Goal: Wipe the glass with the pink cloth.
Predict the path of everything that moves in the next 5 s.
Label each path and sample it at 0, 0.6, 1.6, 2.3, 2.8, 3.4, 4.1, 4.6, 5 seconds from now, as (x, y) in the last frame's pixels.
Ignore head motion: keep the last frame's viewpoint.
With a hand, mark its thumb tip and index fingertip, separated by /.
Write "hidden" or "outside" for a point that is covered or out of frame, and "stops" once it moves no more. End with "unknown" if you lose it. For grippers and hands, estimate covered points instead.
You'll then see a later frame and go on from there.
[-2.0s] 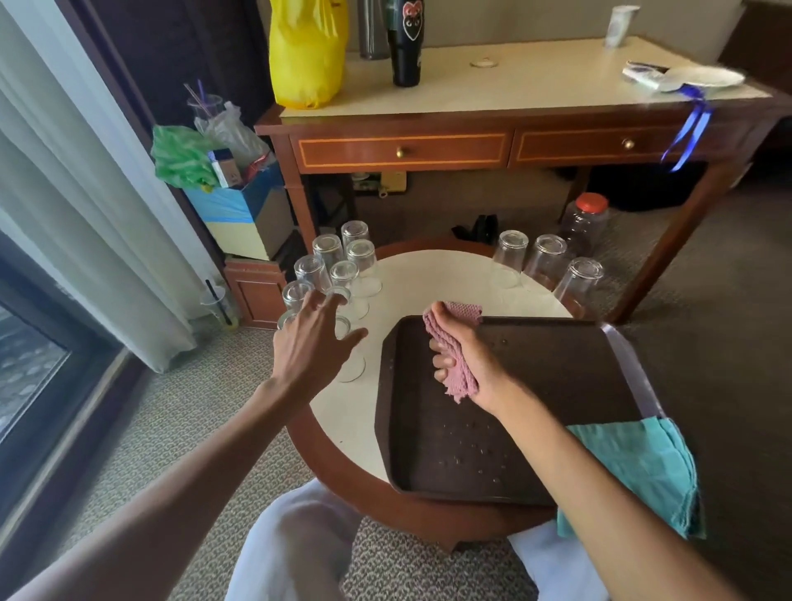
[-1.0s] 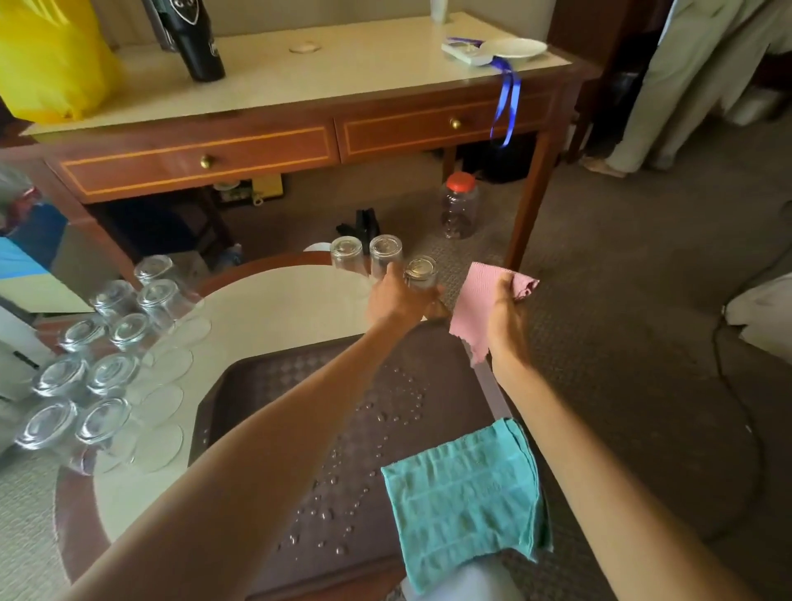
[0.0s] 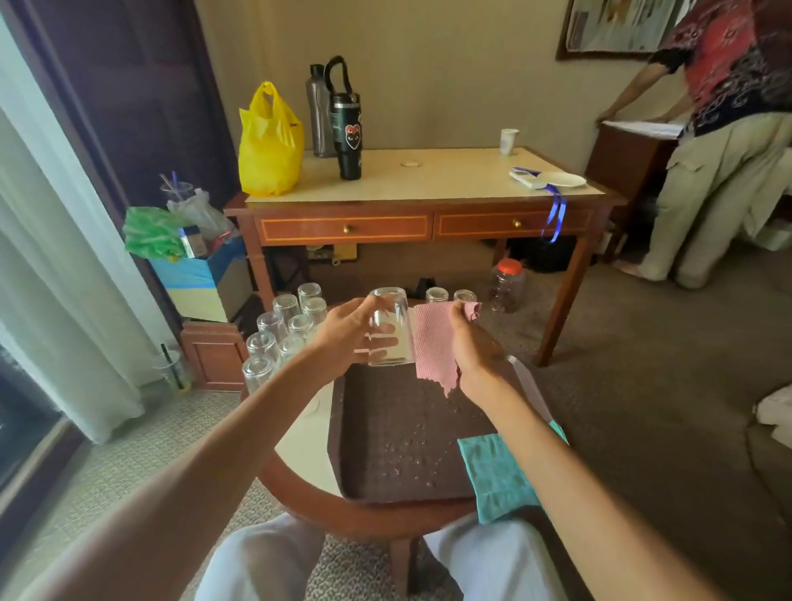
pink cloth: (434, 343) (420, 347) (425, 337) (417, 340) (413, 321) (391, 332) (399, 350) (390, 306) (401, 341)
clear drinking glass: (390, 327) (402, 339) (410, 335) (404, 338) (396, 319) (385, 307) (384, 305) (381, 312) (383, 313)
left hand: (390, 299)/(394, 312) (412, 314)/(399, 307) (409, 302)/(399, 292) (412, 303)/(403, 337) (399, 290)/(415, 299) (364, 283)/(387, 291) (370, 258)/(384, 272) (365, 279)/(390, 286) (380, 268)/(404, 293)
right hand: (463, 306)/(459, 324) (455, 281)/(415, 305) (443, 295)/(413, 300) (421, 290)/(403, 317) (416, 276)/(391, 289) (391, 291)/(383, 290) (413, 275)/(365, 294) (392, 273)/(380, 283) (414, 259)/(364, 295)

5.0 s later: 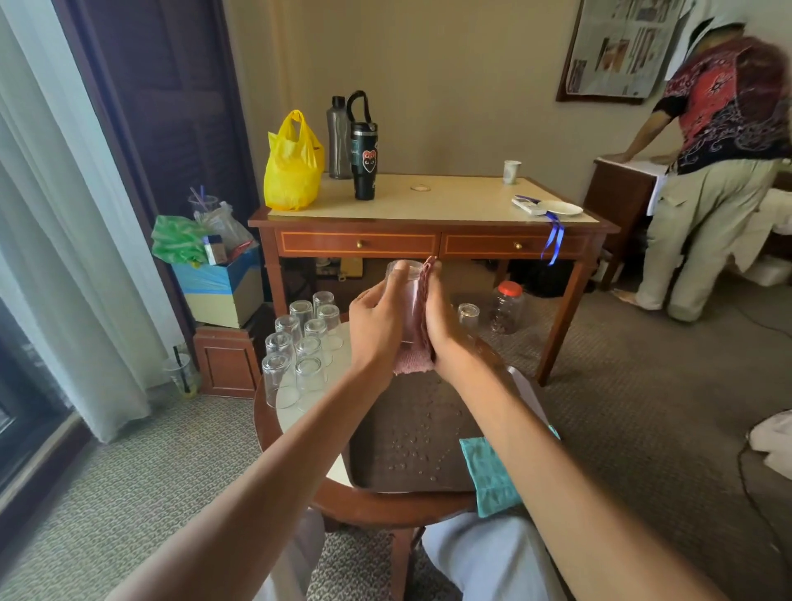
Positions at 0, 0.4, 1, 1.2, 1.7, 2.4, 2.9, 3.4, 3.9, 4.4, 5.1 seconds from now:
pink cloth: (418, 332) (398, 321) (406, 343) (401, 344) (401, 350) (403, 343) (405, 347) (419, 328) (415, 325) (397, 347) (413, 332)
left hand: (405, 266)/(425, 286) (376, 268)/(389, 280) (390, 274)/(393, 279) (386, 279)/(392, 286) (392, 280)/(395, 285) (395, 275)/(398, 280) (405, 284)/(409, 288) (414, 271)/(422, 283) (388, 295)/(408, 303) (382, 288)/(398, 287) (395, 292)/(411, 301)
right hand: (432, 261)/(388, 291) (392, 298)/(395, 290) (419, 287)/(381, 310) (402, 302)/(393, 304) (409, 299)/(388, 309) (399, 305)/(395, 301) (424, 290)/(388, 309) (437, 252)/(403, 279) (419, 277)/(404, 296) (393, 305)/(386, 310) (410, 286)/(407, 301)

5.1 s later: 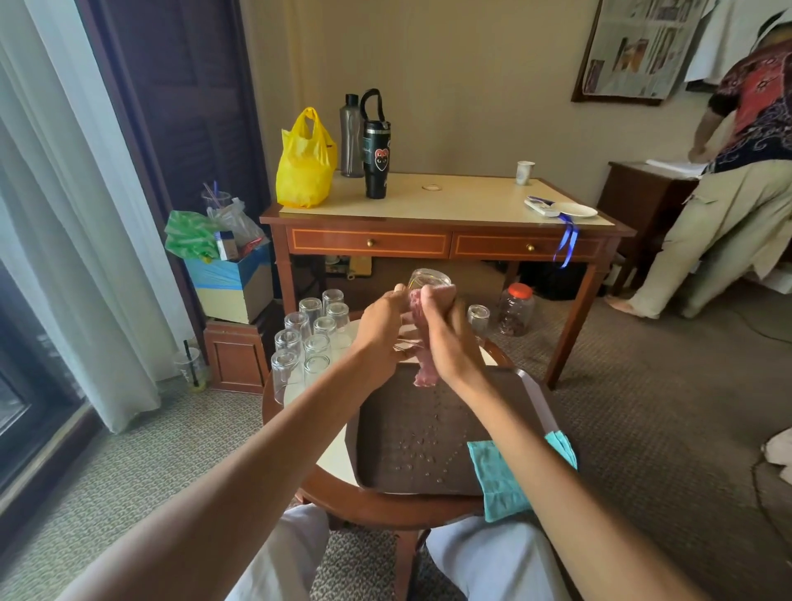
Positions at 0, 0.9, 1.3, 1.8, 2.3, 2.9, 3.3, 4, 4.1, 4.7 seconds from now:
pink cloth: (424, 332) (432, 334) (438, 311) (442, 322) (423, 372) (426, 378) (438, 379) (444, 373) (449, 376) (472, 380)
clear drinking glass: (422, 307) (427, 304) (426, 299) (430, 300) (417, 311) (408, 316) (418, 348) (425, 343) (432, 341) (445, 342)
left hand: (407, 291)/(423, 301) (425, 270)/(431, 286) (407, 274)/(434, 290) (407, 280)/(424, 289) (418, 278)/(427, 308) (420, 288)/(409, 304) (449, 335)/(435, 332) (419, 309)/(425, 335) (428, 292)/(424, 318) (445, 302)/(434, 313)
right hand: (422, 285)/(419, 301) (461, 264)/(428, 299) (444, 254)/(428, 277) (429, 270)/(424, 293) (444, 302)/(403, 326) (469, 327)/(415, 344) (469, 320)/(425, 339) (470, 318)/(449, 336) (465, 317)/(432, 351) (453, 324)/(432, 362)

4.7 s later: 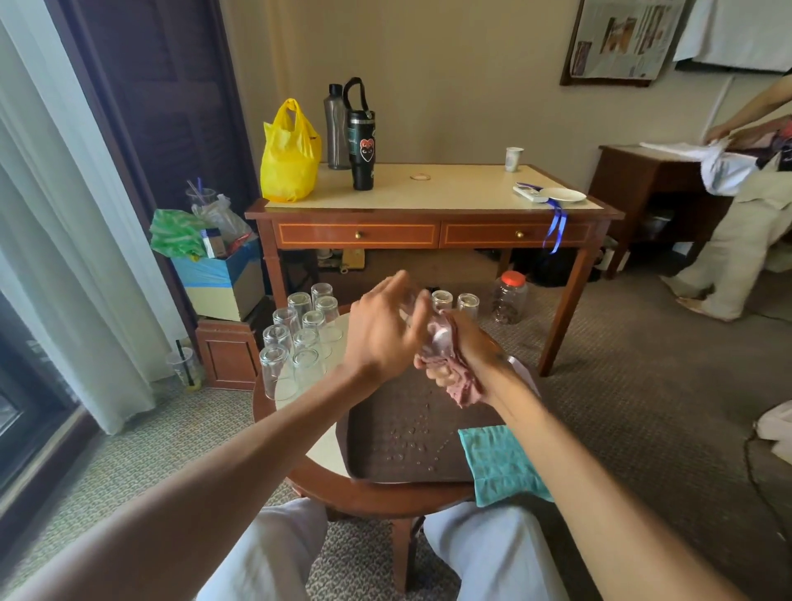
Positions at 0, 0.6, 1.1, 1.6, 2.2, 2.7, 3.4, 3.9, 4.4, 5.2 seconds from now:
pink cloth: (455, 368) (448, 367) (438, 364) (439, 365) (432, 367) (427, 379) (413, 411) (404, 422) (386, 433) (376, 405)
clear drinking glass: (426, 331) (415, 332) (393, 332) (392, 332) (386, 333) (389, 344) (308, 402) (302, 426) stops
left hand: (424, 291)/(414, 303) (423, 301)/(415, 305) (397, 295)/(392, 302) (400, 297)/(392, 302) (386, 295)/(381, 303) (401, 313)/(396, 313) (331, 362)/(313, 351) (333, 401)/(309, 389) (378, 398)/(380, 393) (357, 369)/(352, 363)
right hand: (436, 314)/(415, 352) (422, 311)/(404, 351) (406, 310)/(392, 351) (398, 314)/(393, 353) (398, 311)/(383, 353) (413, 323)/(390, 366) (407, 356)/(390, 388) (408, 380)/(383, 399) (386, 389)/(358, 409) (399, 385)/(403, 386)

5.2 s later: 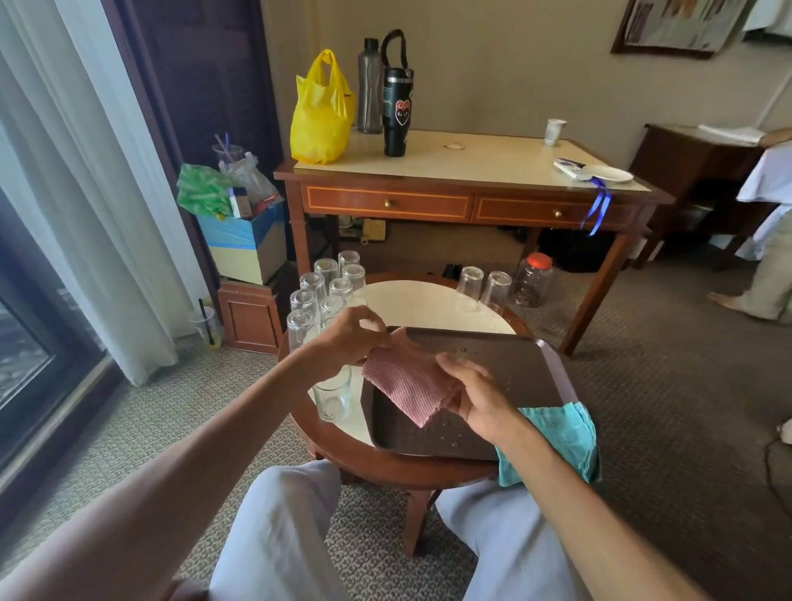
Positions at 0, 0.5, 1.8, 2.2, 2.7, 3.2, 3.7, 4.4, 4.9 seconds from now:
pink cloth: (408, 377) (410, 363) (412, 375) (409, 366) (448, 390) (438, 362) (435, 345) (418, 333) (417, 335)
clear drinking glass: (332, 393) (332, 393) (334, 385) (353, 377) (403, 363) (424, 344) (428, 343) (418, 331) (416, 318)
left hand: (391, 339)/(387, 332) (381, 363)/(393, 336) (337, 415)/(333, 353) (360, 401)/(350, 358) (408, 392)/(429, 348) (425, 298)/(426, 336) (430, 307)/(437, 334) (415, 266)/(427, 312) (413, 275)/(411, 296)
right hand: (434, 359)/(435, 360) (415, 377)/(421, 346) (405, 355)/(400, 379) (407, 349)/(396, 369) (431, 367)/(426, 393) (430, 348)/(439, 354) (475, 317)/(474, 339) (448, 309)/(453, 331) (415, 311)/(408, 352)

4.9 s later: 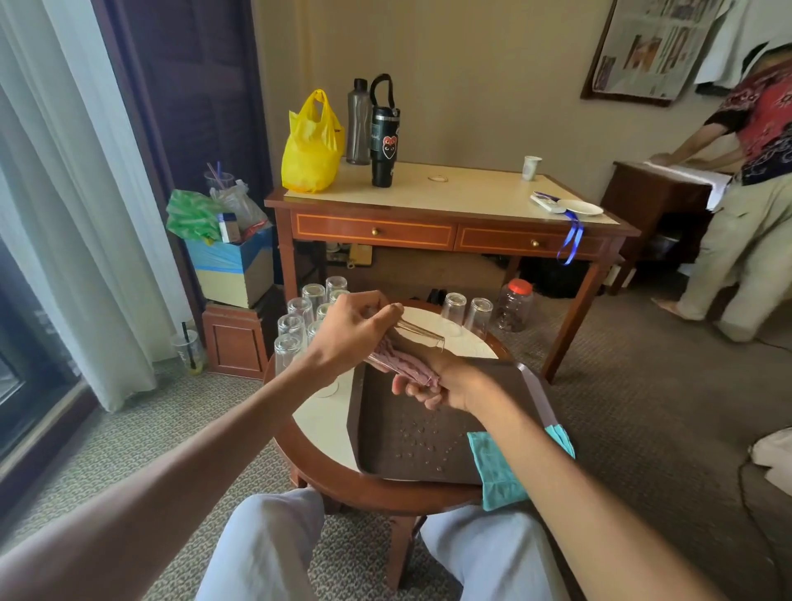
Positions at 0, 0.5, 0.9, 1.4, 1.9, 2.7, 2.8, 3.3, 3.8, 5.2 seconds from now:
pink cloth: (401, 361) (397, 345) (395, 358) (407, 360) (402, 335) (388, 341) (389, 343) (387, 338) (399, 352) (391, 358)
clear drinking glass: (400, 344) (393, 344) (397, 343) (410, 336) (396, 336) (383, 343) (387, 340) (383, 340) (399, 340) (390, 351)
left hand: (398, 304)/(395, 324) (393, 310)/(395, 321) (397, 306)/(401, 320) (402, 299)/(400, 318) (395, 299)/(406, 316) (386, 310)/(385, 317) (381, 299)/(386, 310) (383, 304)/(394, 315) (393, 300)/(396, 316) (391, 307)/(393, 319)
right hand: (399, 338)/(392, 377) (407, 327)/(420, 338) (396, 342)/(407, 357) (401, 333)/(393, 373) (420, 315)/(432, 323) (392, 330)/(405, 324) (382, 325)/(397, 329) (400, 326)/(410, 324) (391, 322)/(402, 357) (395, 346)/(400, 364)

